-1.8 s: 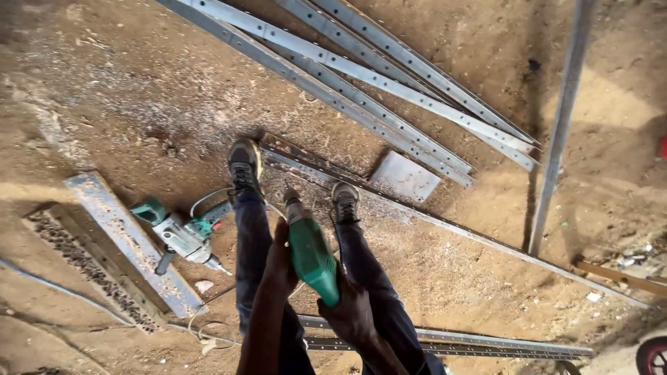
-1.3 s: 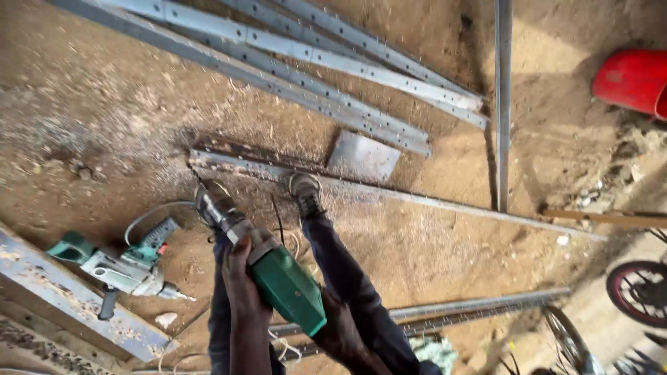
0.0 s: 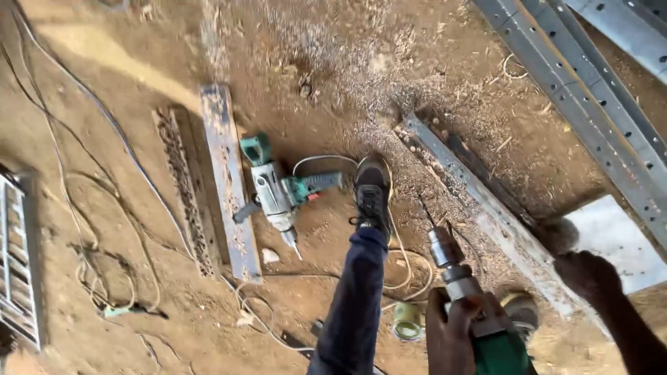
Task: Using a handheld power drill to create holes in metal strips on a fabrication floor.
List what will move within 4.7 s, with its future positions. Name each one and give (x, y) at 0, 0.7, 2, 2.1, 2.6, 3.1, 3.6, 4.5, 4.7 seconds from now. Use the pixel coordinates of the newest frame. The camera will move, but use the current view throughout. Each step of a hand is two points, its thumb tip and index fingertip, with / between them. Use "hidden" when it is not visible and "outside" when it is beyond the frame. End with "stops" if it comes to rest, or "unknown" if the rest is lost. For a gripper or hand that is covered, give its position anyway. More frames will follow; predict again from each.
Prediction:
green handheld power drill: (477, 318) (391, 239) (451, 337) (449, 332) (429, 296) (435, 307) (446, 322) (420, 304) (422, 306)
long steel angle strip: (578, 286) (468, 145) (514, 218) (503, 211) (437, 151) (475, 188) (444, 169) (427, 148) (421, 144)
left hand: (471, 303)/(469, 297) (373, 214)/(382, 213) (438, 303)/(436, 301) (439, 302)/(440, 293) (414, 266)/(420, 257) (419, 269)/(435, 276) (437, 289)/(441, 287) (405, 269)/(408, 270) (408, 274)/(408, 277)
right hand: (563, 267)/(566, 269) (435, 98)/(463, 103) (567, 252)/(574, 267) (570, 263)/(573, 273) (436, 151)/(438, 156) (502, 204)/(497, 206) (546, 284)/(558, 279) (520, 208)/(527, 223) (503, 224)/(504, 230)

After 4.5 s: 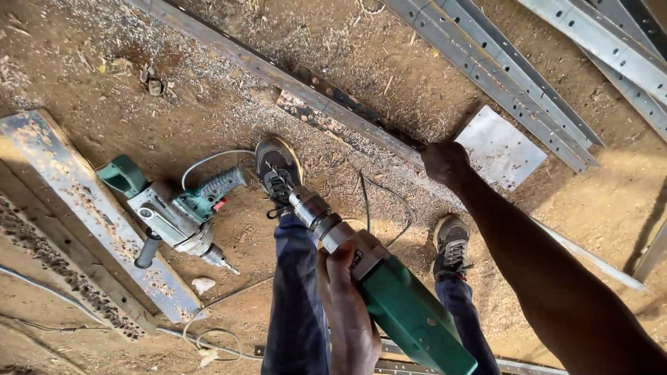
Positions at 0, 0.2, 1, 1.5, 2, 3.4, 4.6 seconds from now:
green handheld power drill: (375, 276) (377, 277) (382, 284) (374, 285) (462, 306) (562, 302) (582, 279)
long steel angle strip: (328, 106) (320, 104) (323, 97) (504, 200) stops
left hand: (347, 247)/(351, 245) (352, 251)/(353, 253) (358, 260)/(353, 248) (350, 251)/(371, 247) (420, 258)/(423, 252) (586, 280)/(558, 279) (578, 279)/(569, 277)
right hand: (430, 136)/(441, 148) (421, 156)/(424, 162) (407, 150)/(412, 151) (392, 235)/(382, 221) outside/(491, 330) (557, 346)/(556, 311) (585, 334)/(587, 310)

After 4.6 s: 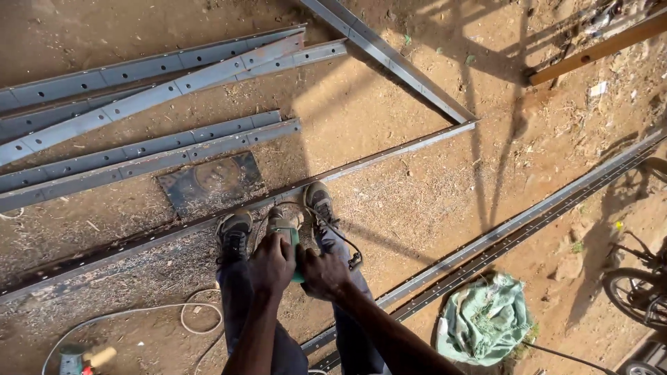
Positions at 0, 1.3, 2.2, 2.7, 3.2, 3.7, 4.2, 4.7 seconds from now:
green handheld power drill: (283, 240) (291, 242) (294, 247) (295, 248) (296, 248) (298, 245) (298, 241) (301, 236)
left hand: (283, 241)/(281, 243) (274, 261)/(265, 271) (279, 261)/(264, 278) (280, 258)/(262, 277) (279, 258)/(271, 272) (281, 257)/(278, 264) (284, 255)/(283, 249) (300, 248)/(302, 244)
right hand: (306, 277)/(303, 256) (307, 283)/(311, 261) (315, 290)/(313, 249) (316, 290)/(313, 249) (319, 289)/(313, 246) (320, 288)/(313, 244) (325, 277)/(314, 244) (328, 269)/(325, 258)

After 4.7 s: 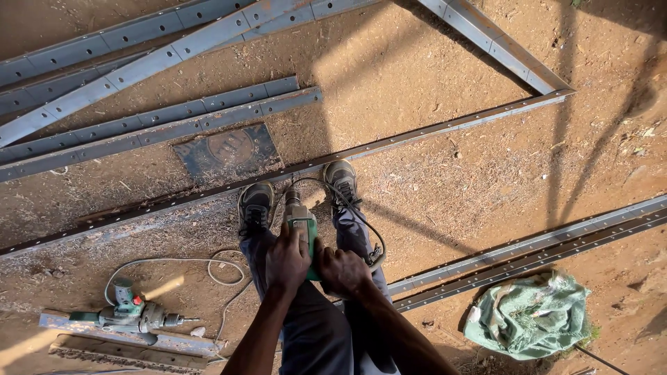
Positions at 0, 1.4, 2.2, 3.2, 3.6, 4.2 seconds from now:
right hand: (323, 269)/(321, 257) (315, 269)/(318, 255) (316, 274)/(317, 244) (317, 266)/(318, 246) (320, 269)/(318, 242) (309, 267)/(312, 250)

